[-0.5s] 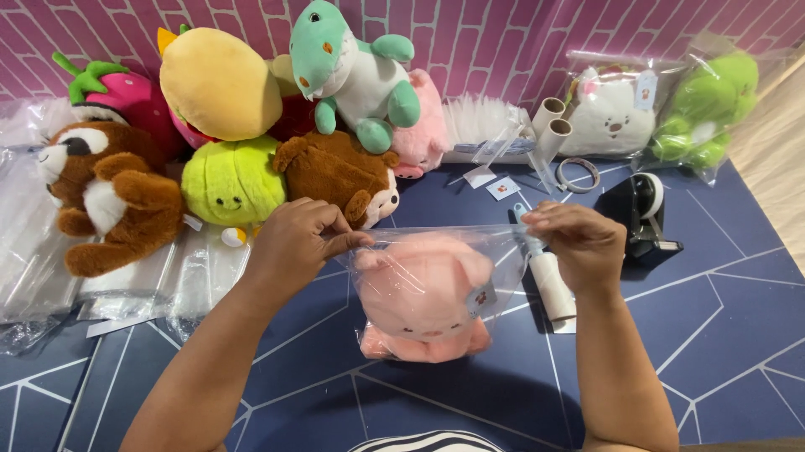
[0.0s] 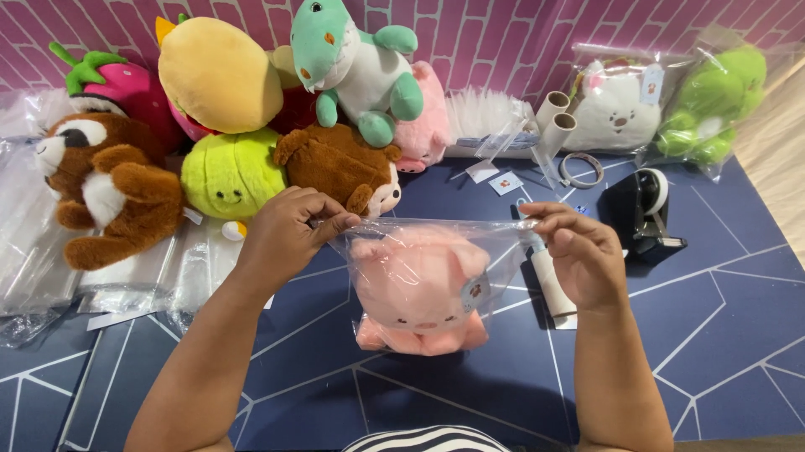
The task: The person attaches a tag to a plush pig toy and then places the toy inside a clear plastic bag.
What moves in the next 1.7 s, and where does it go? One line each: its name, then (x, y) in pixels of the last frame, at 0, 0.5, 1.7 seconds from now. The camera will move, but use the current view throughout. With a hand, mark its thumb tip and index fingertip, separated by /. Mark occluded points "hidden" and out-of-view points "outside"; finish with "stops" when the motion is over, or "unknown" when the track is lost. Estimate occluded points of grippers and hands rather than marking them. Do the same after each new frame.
pink plush pig in a clear plastic bag: (421, 289) (423, 277) (418, 315)
left hand: (358, 212)/(344, 227) (344, 206)/(328, 171) (354, 293)/(356, 324)
right hand: (555, 231)/(542, 230) (490, 279)/(516, 206) (485, 287)/(475, 286)

